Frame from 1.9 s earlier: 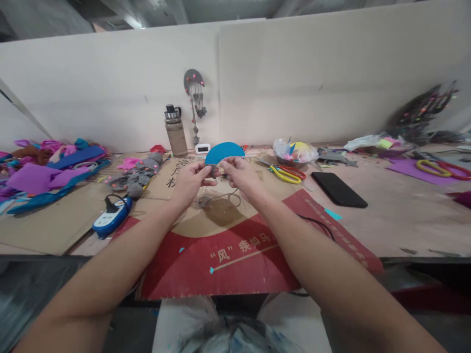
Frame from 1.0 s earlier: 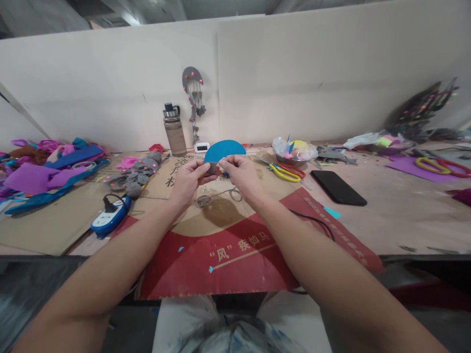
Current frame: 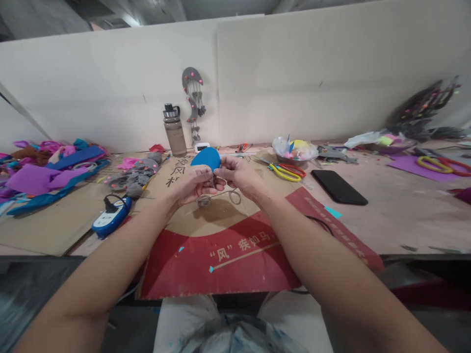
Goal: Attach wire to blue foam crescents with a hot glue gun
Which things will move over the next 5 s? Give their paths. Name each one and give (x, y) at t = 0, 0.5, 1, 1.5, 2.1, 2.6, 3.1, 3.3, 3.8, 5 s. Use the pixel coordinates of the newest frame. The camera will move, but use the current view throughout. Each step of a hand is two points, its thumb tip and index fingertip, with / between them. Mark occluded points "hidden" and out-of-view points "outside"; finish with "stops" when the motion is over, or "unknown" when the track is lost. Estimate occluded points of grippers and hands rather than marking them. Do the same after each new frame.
blue foam crescent: (208, 156) (204, 155) (204, 151) (204, 153) (180, 147) (170, 141) (172, 140) (174, 141) (177, 141) (180, 141)
blue hot glue gun: hidden hidden hidden hidden (240, 174) (238, 175) (240, 153) (230, 145) (219, 154) (216, 158)
thin coiled brown wire: (218, 194) (218, 195) (220, 196) (219, 198) (206, 199) (204, 192) stops
left hand: (215, 173)/(216, 177) (220, 173)/(215, 177) (216, 168)/(215, 169) (214, 169)/(210, 172) (190, 160)/(188, 161) (183, 155)/(182, 156) (186, 156)/(184, 155) (188, 157)/(187, 156) (191, 158)/(190, 158) (194, 159)/(194, 161)
right hand: (212, 171)/(212, 167) (219, 164)/(217, 167) (221, 166)/(222, 168) (220, 166)/(221, 169) (213, 188)/(213, 195) (242, 177)/(249, 180) (240, 168)/(241, 163) (231, 167)/(227, 153) (219, 171)/(217, 159) (219, 173)/(214, 160)

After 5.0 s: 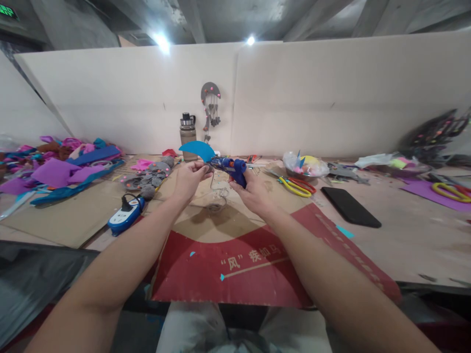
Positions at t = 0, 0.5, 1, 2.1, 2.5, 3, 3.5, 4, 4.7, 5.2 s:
blue hot glue gun: (233, 167) (232, 168) (235, 166) (236, 165) (238, 164) (236, 164) (234, 166) (232, 167) (242, 163) (245, 185)
right hand: (234, 181)/(229, 168) (233, 182)/(229, 171) (235, 181)/(231, 168) (235, 179)/(232, 168) (235, 179)/(234, 168) (236, 180)/(233, 168) (234, 181)/(231, 170) (232, 181)/(229, 169) (237, 178)/(239, 173) (246, 180)/(252, 181)

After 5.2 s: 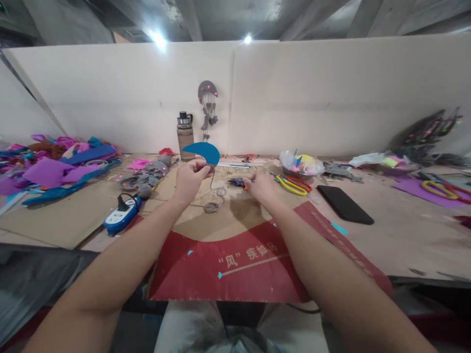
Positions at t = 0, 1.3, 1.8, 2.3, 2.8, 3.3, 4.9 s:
blue foam crescent: (204, 149) (212, 151) (214, 151) (217, 152) (230, 160) (237, 161) (215, 148)
blue hot glue gun: (242, 183) hidden hidden hidden hidden (260, 185) (260, 185)
left hand: (212, 166)/(211, 167) (223, 171)/(220, 172) (222, 171)/(222, 171) (221, 170)/(222, 172) (228, 178)/(227, 174) (223, 173)/(221, 177) (200, 162)/(200, 164)
right hand: (243, 179)/(249, 180) (232, 167)/(233, 173) (231, 169)/(231, 173) (229, 170)/(230, 173) (230, 171)/(228, 175) (225, 175)/(225, 177) (245, 174)/(245, 177)

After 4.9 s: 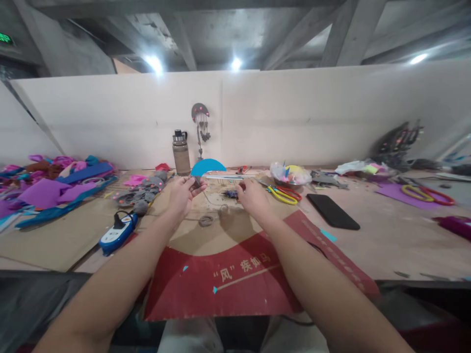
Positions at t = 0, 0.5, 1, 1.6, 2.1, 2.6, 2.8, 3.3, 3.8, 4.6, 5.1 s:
blue foam crescent: (208, 165) (209, 175) (197, 170) (206, 176) (205, 175) (205, 175) (205, 175) (205, 174) (205, 173) (202, 169) (210, 172)
blue hot glue gun: (234, 194) (238, 196) (252, 169) (231, 174) (223, 179) (223, 181) (224, 182) (224, 182) (224, 181) (224, 180) (235, 193)
left hand: (196, 177)/(195, 180) (198, 183)/(196, 186) (186, 179)/(186, 181) (197, 182)/(194, 186) (203, 183)/(199, 186) (203, 184)/(200, 186) (202, 182)/(199, 185) (203, 182)/(200, 186) (201, 181)/(199, 185) (192, 176)/(191, 179) (198, 179)/(198, 181)
right hand: (238, 188)/(239, 190) (242, 203)/(244, 202) (246, 184)/(246, 178) (228, 184)/(227, 182) (221, 192)/(221, 189) (220, 193)/(220, 187) (221, 194)/(221, 187) (221, 194)/(221, 187) (221, 193)/(221, 186) (223, 192)/(223, 188) (237, 197)/(242, 199)

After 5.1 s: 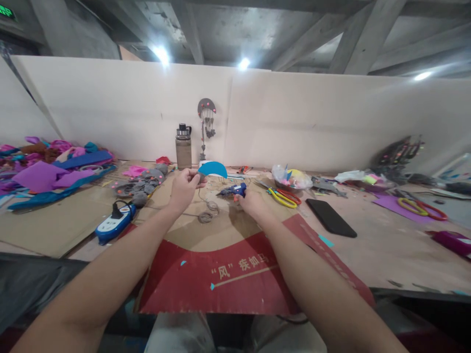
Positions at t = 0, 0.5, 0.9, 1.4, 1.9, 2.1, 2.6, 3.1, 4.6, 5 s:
blue foam crescent: (213, 168) (225, 177) (225, 175) (224, 173) (230, 174) (230, 175) (232, 173) (233, 171) (218, 169) (213, 165)
blue hot glue gun: (235, 191) (246, 193) stops
left hand: (201, 174)/(201, 176) (212, 184)/(212, 182) (210, 181)/(212, 182) (211, 181)/(212, 182) (217, 180)/(215, 182) (218, 181)/(215, 183) stops
right hand: (237, 195)/(242, 198) (216, 188)/(221, 183) (215, 188)/(220, 190) (219, 185)/(220, 187) (225, 182)/(224, 189) stops

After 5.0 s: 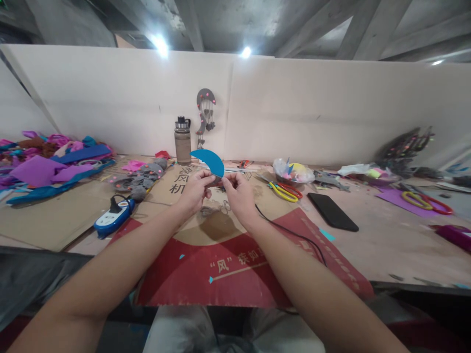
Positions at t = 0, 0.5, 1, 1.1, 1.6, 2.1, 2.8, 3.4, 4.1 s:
blue foam crescent: (211, 159) (212, 159) (214, 158) (214, 157) (203, 154) (193, 154) (196, 154) (194, 153) (197, 154)
blue hot glue gun: hidden hidden hidden hidden hidden (225, 188) (225, 188) (237, 190) (244, 160)
left hand: (219, 177)/(215, 178) (219, 177)/(217, 178) (219, 175)/(216, 175) (219, 175)/(216, 176) (207, 170)/(204, 172) (197, 167)/(194, 171) stops
right hand: (224, 178)/(224, 180) (226, 178)/(226, 181) (223, 180)/(223, 183) (223, 180)/(223, 182) (221, 182)/(223, 190) (232, 174)/(234, 179) (231, 182)/(236, 183) (242, 194)/(245, 197) (243, 171)/(243, 170)

